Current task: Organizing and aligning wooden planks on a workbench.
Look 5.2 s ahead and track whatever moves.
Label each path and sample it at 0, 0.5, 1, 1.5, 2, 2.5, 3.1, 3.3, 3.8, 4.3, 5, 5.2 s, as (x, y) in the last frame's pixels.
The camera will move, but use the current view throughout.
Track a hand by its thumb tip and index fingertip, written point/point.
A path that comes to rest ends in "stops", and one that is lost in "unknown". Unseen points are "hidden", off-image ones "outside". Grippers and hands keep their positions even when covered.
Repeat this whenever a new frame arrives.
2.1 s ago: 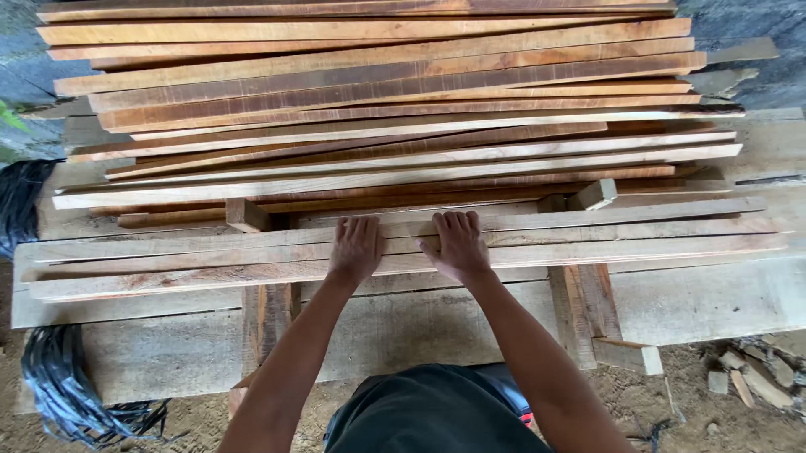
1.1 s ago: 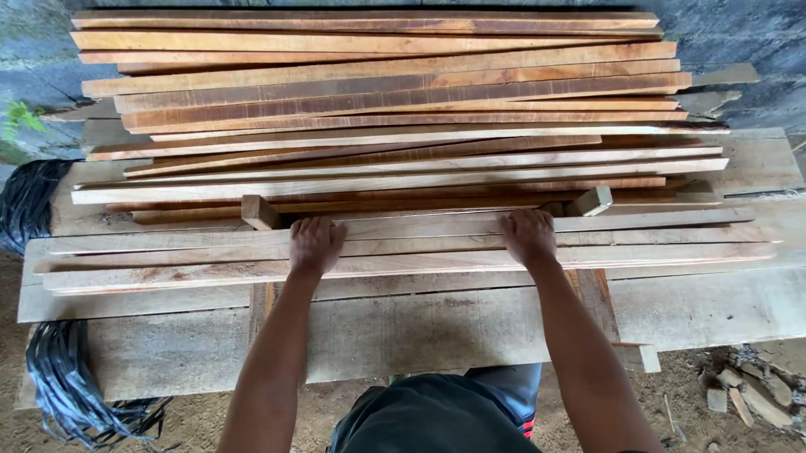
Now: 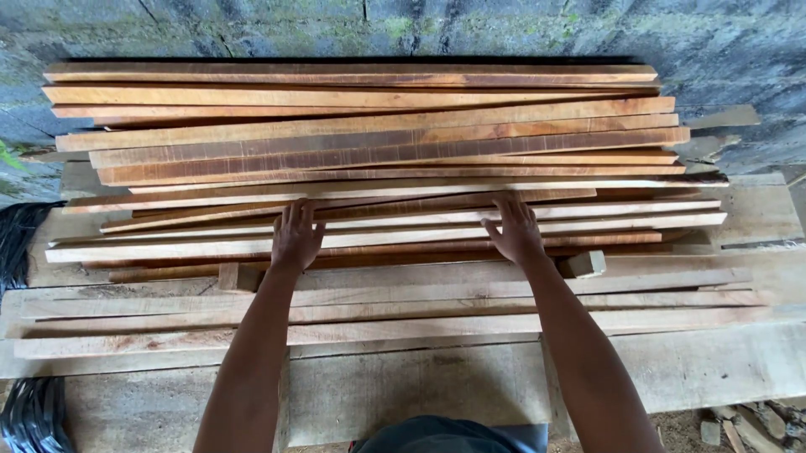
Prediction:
pale wooden plank with a dark reddish end: (397, 187) (397, 182) (398, 184) (392, 192) (398, 207) (416, 242) (418, 339) (411, 361) (407, 351) (405, 344) stops
left hand: (321, 226)/(314, 205) (331, 202)/(318, 192) (341, 199)/(328, 182) (339, 205)/(328, 183) (311, 209)/(308, 201) (314, 245)/(310, 229) (344, 359)/(324, 335) (346, 378)/(328, 358) (347, 364)/(336, 345) (333, 356)/(328, 349) (367, 346)/(359, 339) (367, 330)/(359, 289)
right hand: (486, 223)/(492, 198) (473, 203)/(493, 172) (468, 197)/(489, 179) (468, 204)/(488, 178) (484, 221)/(491, 199) (513, 247)/(533, 236) (516, 345)/(530, 318) (499, 363)/(512, 340) (486, 357)/(498, 335) (490, 349)/(496, 337) (478, 345)/(501, 332) (471, 329)/(481, 287)

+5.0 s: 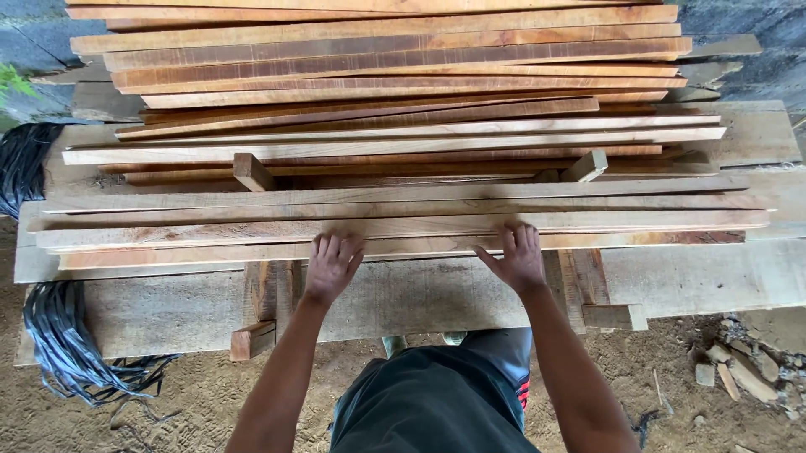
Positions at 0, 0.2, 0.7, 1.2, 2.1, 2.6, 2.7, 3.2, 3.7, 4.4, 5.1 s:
long pale wooden plank: (395, 147) (395, 147) (395, 147) (395, 147) (394, 147) (393, 139) (392, 142) (396, 143) (401, 142) (420, 181) (415, 256)
left hand: (366, 246)/(358, 238) (367, 235)/(359, 188) (368, 229)/(358, 180) (363, 198)/(344, 194) (335, 149)/(323, 130) (349, 158)/(322, 140) (352, 163)/(323, 141) (345, 155)/(331, 140) (345, 157)/(332, 133) (330, 193)/(317, 166) (341, 267)/(328, 257)
right hand: (473, 243)/(496, 229) (468, 233)/(477, 186) (469, 223)/(471, 177) (471, 201)/(481, 183) (468, 156)/(482, 121) (466, 154)/(485, 129) (468, 159)/(485, 122) (467, 162)/(488, 132) (482, 156)/(500, 130) (520, 188)/(546, 170) (508, 263)/(520, 243)

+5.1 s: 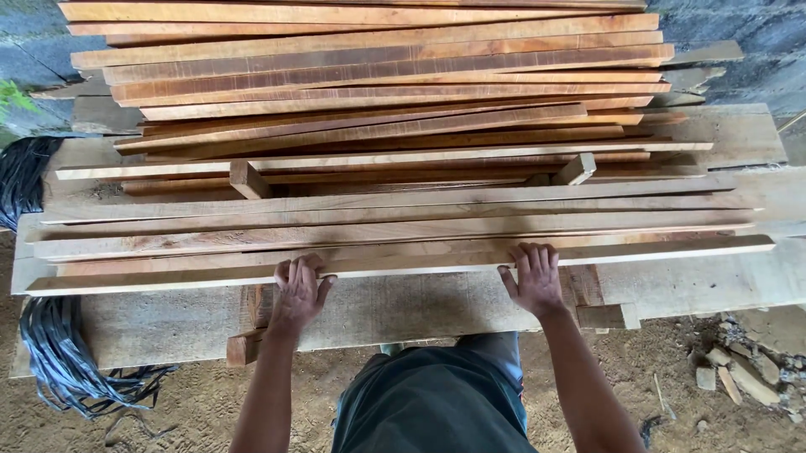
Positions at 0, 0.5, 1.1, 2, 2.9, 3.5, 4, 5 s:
long pale wooden plank: (405, 263) (407, 258) (402, 256) (401, 249) (390, 235) stops
left hand: (332, 275)/(319, 266) (332, 269)/(324, 258) (330, 265)/(321, 250) (334, 257)/(312, 241) (349, 263)/(365, 207) (330, 213)/(314, 191) (339, 196)/(331, 204) (321, 178)/(316, 173)
right hand: (499, 267)/(510, 247) (490, 260)/(498, 241) (490, 256)/(503, 238) (495, 250)/(514, 235) (481, 257)/(463, 206) (485, 207)/(494, 179) (459, 200)/(468, 192) (463, 170)/(472, 161)

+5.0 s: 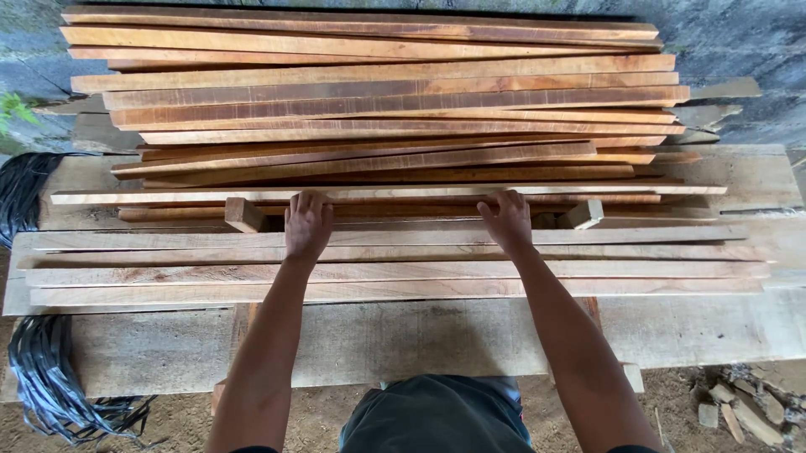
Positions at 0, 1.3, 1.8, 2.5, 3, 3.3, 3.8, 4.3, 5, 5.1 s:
thin pale wooden plank: (393, 193) (414, 170) (414, 210) (410, 282) (407, 279) (411, 281) (410, 266) stops
left hand: (331, 210)/(326, 204) (323, 181)/(313, 156) (316, 214)/(307, 195) (332, 293)/(317, 271) (335, 285)/(326, 270) (327, 288)/(313, 271) (353, 285)/(346, 228) (351, 285)/(346, 227) (318, 287)/(334, 232) (319, 285)/(334, 229)
right hand: (479, 207)/(488, 198) (518, 186)/(540, 162) (526, 215)/(529, 197) (509, 284)/(516, 264) (506, 281)/(510, 272) (508, 282)/(516, 263) (484, 281)/(495, 229) (484, 261)/(497, 223) (505, 285)/(491, 233) (504, 283)/(492, 230)

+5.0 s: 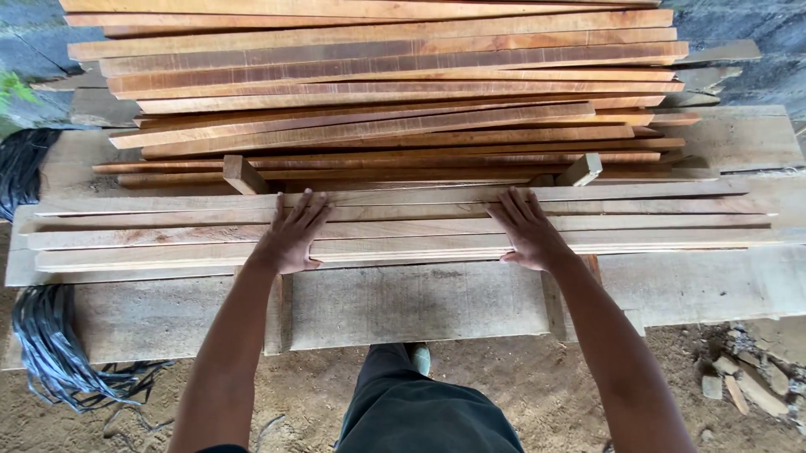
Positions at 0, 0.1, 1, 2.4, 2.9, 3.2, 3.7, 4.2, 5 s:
left hand: (316, 263)/(332, 207) (317, 261)/(331, 204) (321, 260)/(327, 200) (478, 260)/(485, 200) (481, 259)/(484, 196) (482, 258)/(490, 195) (483, 262)/(493, 200) (554, 255)/(555, 192) (545, 255)/(556, 194)
right hand: (504, 260)/(488, 207) (503, 259)/(489, 204) (500, 263)/(495, 206) (499, 258)/(490, 200) (619, 257)/(627, 188) (627, 255)/(635, 190) (632, 254)/(640, 191) (626, 254)/(631, 190) (674, 252)/(667, 186)

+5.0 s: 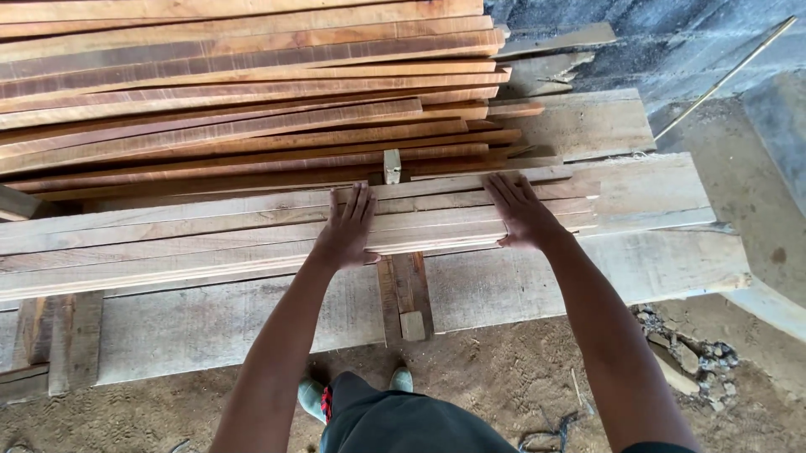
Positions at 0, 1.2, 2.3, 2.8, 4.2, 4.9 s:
left hand: (374, 260)/(374, 197) (266, 277)/(257, 210) (270, 274)/(259, 212) (241, 275)/(244, 218) (156, 287)/(128, 217) (123, 291)/(119, 221)
right hand: (503, 248)/(484, 183) (405, 257)/(398, 195) (320, 281)/(314, 210) (301, 274)/(294, 206) (191, 281)/(188, 212) (195, 282)/(189, 212)

